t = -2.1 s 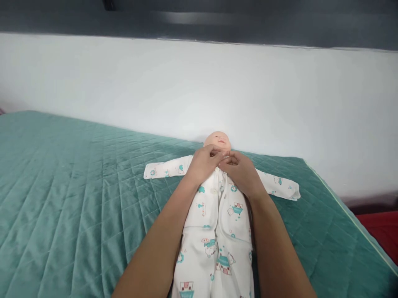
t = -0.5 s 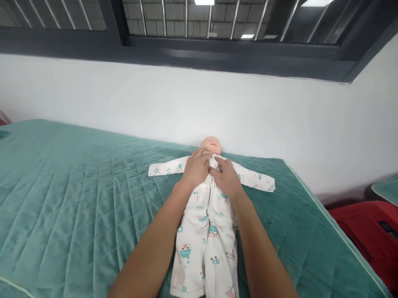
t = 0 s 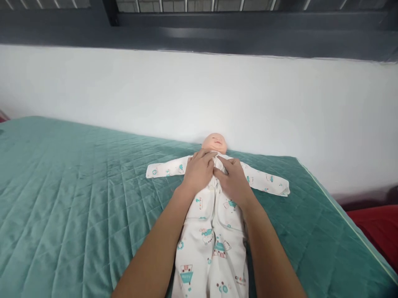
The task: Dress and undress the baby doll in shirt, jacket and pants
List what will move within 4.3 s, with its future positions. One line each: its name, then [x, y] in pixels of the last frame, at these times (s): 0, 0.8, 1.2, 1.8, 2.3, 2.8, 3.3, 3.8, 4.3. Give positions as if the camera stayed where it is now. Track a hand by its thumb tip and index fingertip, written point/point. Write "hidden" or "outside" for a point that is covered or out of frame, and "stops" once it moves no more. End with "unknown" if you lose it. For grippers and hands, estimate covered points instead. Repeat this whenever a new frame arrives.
left hand: [211, 159]/[219, 154] [214, 170]/[213, 172] [219, 169]/[220, 172] [218, 170]/[217, 171] [221, 171]/[220, 171] [218, 171]/[219, 167] [215, 170]/[217, 169] [213, 176]/[212, 181] [214, 191]/[209, 195]
right hand: [216, 168]/[213, 159] [222, 176]/[224, 180] [224, 173]/[225, 175] [220, 173]/[218, 172] [216, 178]/[219, 173] [215, 180]/[215, 170] [214, 181]/[215, 170] [221, 190]/[227, 192] [219, 188]/[231, 206]

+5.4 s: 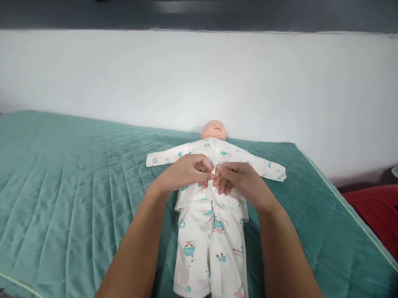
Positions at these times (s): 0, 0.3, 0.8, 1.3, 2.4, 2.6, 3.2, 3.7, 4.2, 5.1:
left hand: [216, 178]/[212, 174] [209, 178]/[212, 176] [207, 177]/[213, 170] [210, 179]/[215, 170] [211, 155]/[210, 161] [212, 158]/[211, 159] [213, 165]/[213, 157] [213, 173]/[209, 172] [202, 150]/[203, 152] [209, 154]/[215, 149]
right hand: [216, 167]/[216, 181] [215, 165]/[216, 181] [215, 164]/[218, 181] [239, 150]/[235, 161] [217, 175]/[217, 148] [216, 176]/[216, 148] [217, 175]/[216, 149] [214, 178]/[215, 148] [222, 162]/[220, 148] [224, 159]/[221, 155]

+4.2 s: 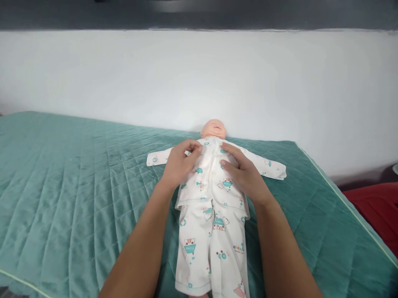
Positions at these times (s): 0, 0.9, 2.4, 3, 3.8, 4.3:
left hand: [202, 148]/[203, 150] [209, 152]/[215, 147] [185, 155]/[187, 145] [149, 162]/[154, 150] [154, 205]/[157, 190] [182, 282]/[184, 277]
right hand: [222, 161]/[220, 146] [224, 158]/[221, 154] [238, 159]/[237, 150] [269, 175]/[276, 167] [253, 212]/[257, 192] outside/[242, 272]

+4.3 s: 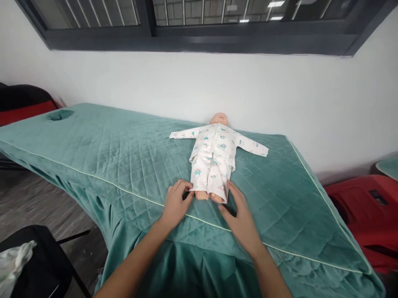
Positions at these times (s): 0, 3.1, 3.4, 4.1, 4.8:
crumpled cream patterned garment: [14, 265] [302, 165] [282, 193] [284, 180] [284, 180]
left hand: [193, 191]/[194, 190] [231, 180]/[235, 167] [211, 140]/[212, 134] [218, 126]/[222, 124] [217, 126]/[222, 125]
right hand: [223, 203]/[225, 183] [312, 144]/[327, 132] [278, 171]/[282, 165] [224, 128]/[223, 125] [223, 128]/[221, 125]

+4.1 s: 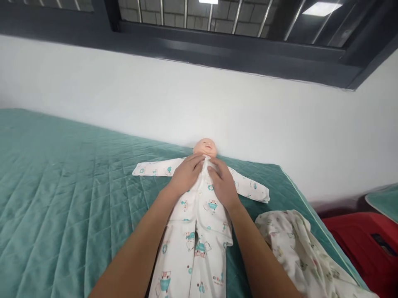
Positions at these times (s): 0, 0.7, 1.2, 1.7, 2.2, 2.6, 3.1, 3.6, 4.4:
left hand: [202, 162]/[208, 157] [202, 161]/[209, 157] [204, 161]/[211, 157] [204, 161]/[211, 158] [204, 162]/[212, 157] [203, 161]/[209, 156] [202, 162]/[210, 159] [202, 172]/[207, 170] [205, 177]/[206, 176]
right hand: [212, 166]/[210, 159] [211, 167]/[207, 160] [210, 167]/[205, 160] [207, 168]/[204, 160] [209, 167]/[207, 158] [209, 166]/[204, 160] [210, 167]/[209, 161] [209, 184]/[209, 172] [209, 187]/[205, 177]

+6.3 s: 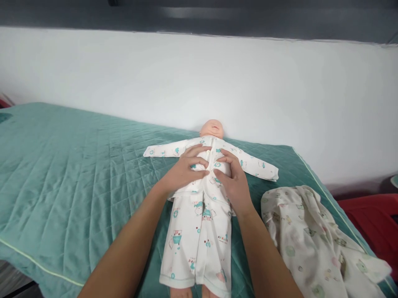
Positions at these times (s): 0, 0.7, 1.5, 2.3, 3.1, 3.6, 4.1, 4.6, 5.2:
white baby jacket with teal prints: [208, 168] [225, 165] [239, 171] [236, 175] [177, 172] [178, 173] [186, 170] [183, 176] [177, 177]
baby doll: [207, 166] [207, 166] [207, 166] [207, 166] [207, 166] [208, 169] [218, 170] [212, 172] [209, 166]
left hand: [209, 171]/[209, 170] [208, 169]/[205, 162] [153, 144]/[150, 146] [179, 149]/[185, 141] [177, 147]/[181, 143] [175, 147]/[180, 141] [168, 150]/[175, 147] [177, 150]/[180, 141] [173, 147]/[177, 143]
right hand: [215, 168]/[217, 163] [235, 159]/[237, 160] [255, 166]/[259, 163] [236, 152]/[228, 143] [182, 147]/[181, 143] [183, 148]/[183, 144] [197, 138]/[196, 138] [188, 145]/[185, 143] [235, 154]/[234, 147]

